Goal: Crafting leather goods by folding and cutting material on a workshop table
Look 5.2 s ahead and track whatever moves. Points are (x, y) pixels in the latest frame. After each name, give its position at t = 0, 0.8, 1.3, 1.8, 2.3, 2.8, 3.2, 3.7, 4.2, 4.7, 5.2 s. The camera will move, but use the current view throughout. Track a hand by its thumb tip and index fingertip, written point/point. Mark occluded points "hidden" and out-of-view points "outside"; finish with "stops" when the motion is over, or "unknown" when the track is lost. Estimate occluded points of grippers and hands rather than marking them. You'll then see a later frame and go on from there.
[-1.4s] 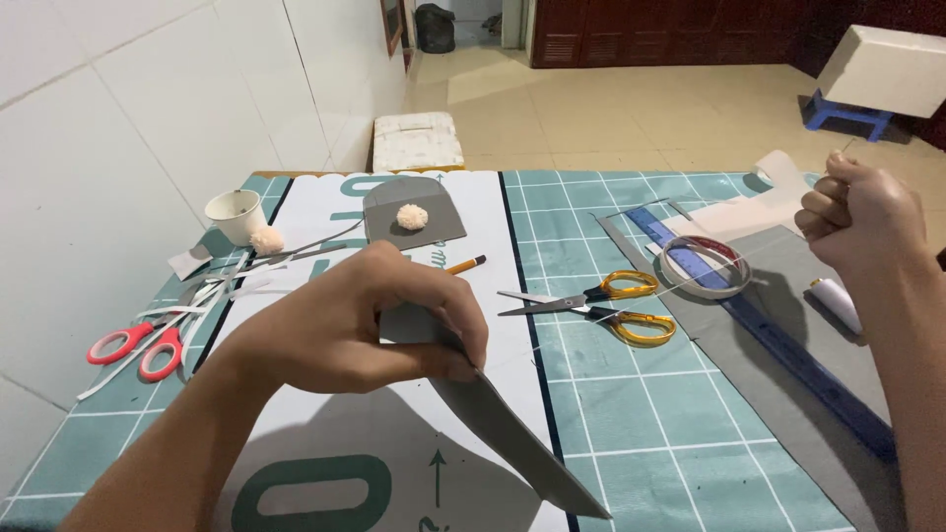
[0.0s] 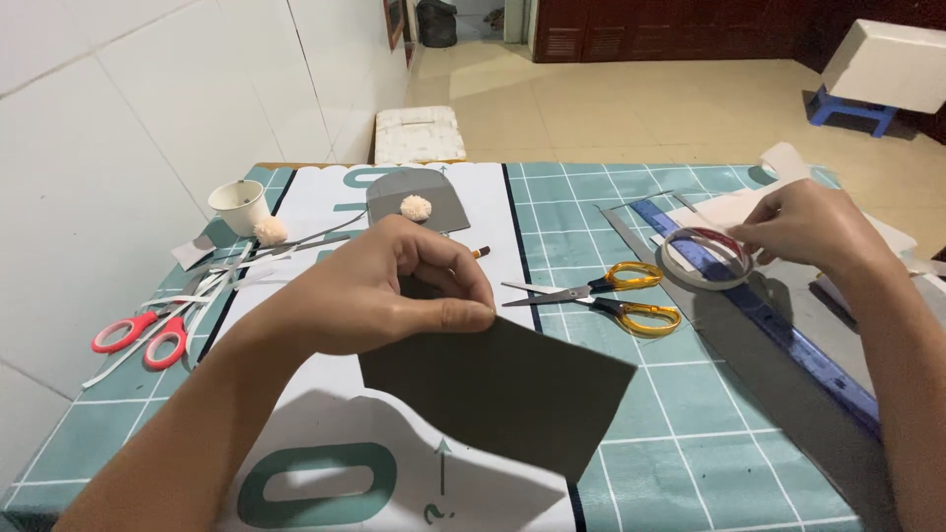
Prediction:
folded gray leather piece: (495, 387) (496, 396) (416, 294) (360, 258) (407, 375) (380, 352) (502, 384) (470, 420) (457, 415) (533, 359) (549, 391)
sewing needle with thread: (738, 229) (611, 351) (717, 194) (787, 171) (809, 182) hidden hidden hidden hidden hidden (560, 305)
left hand: (492, 323)/(489, 324) (498, 325)/(501, 324) (395, 213)/(394, 218) (332, 202)/(362, 180) (376, 306)/(416, 281) (354, 277)/(377, 259) (452, 435)/(488, 416) (535, 418)/(566, 362) (503, 349)/(463, 329) (499, 272)/(482, 261) (528, 312)/(531, 265)
right hand: (738, 234)/(749, 250) (586, 330)/(599, 362) (729, 181)/(717, 198) (796, 164)/(787, 180) (822, 194)/(814, 183) (839, 158)/(832, 160) (876, 175)/(858, 152) (862, 133)/(872, 125) (872, 138)/(875, 116) (598, 249)/(599, 263) (567, 314)/(558, 339)

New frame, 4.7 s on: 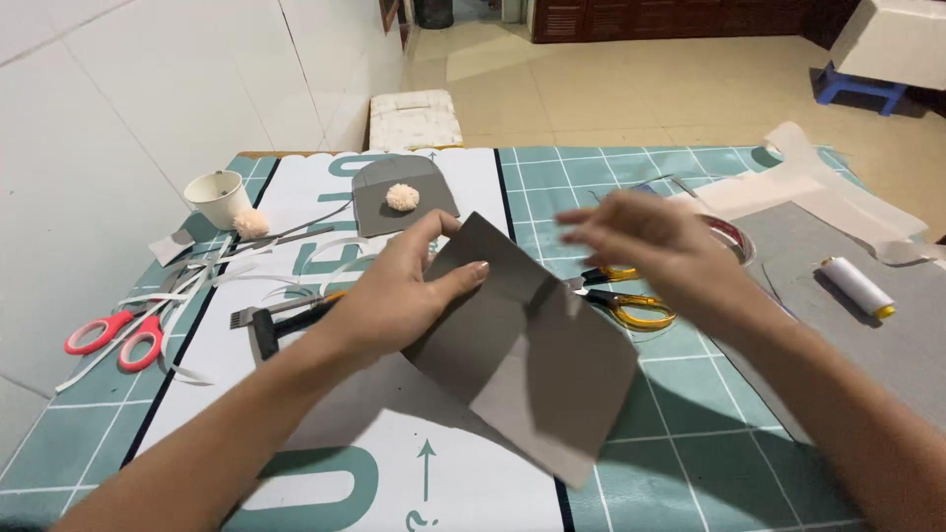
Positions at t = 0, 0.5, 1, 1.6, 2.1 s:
folded gray leather piece: (520, 352) (535, 386) (529, 370) stops
left hand: (484, 262)/(467, 250) (513, 304)/(516, 254) (516, 299)/(510, 271) (522, 298)/(510, 278) (525, 297)/(514, 281)
right hand: (587, 236)/(589, 251) (553, 306)/(544, 331) (570, 289)/(566, 314) (570, 296)/(565, 317) (566, 305)/(567, 321)

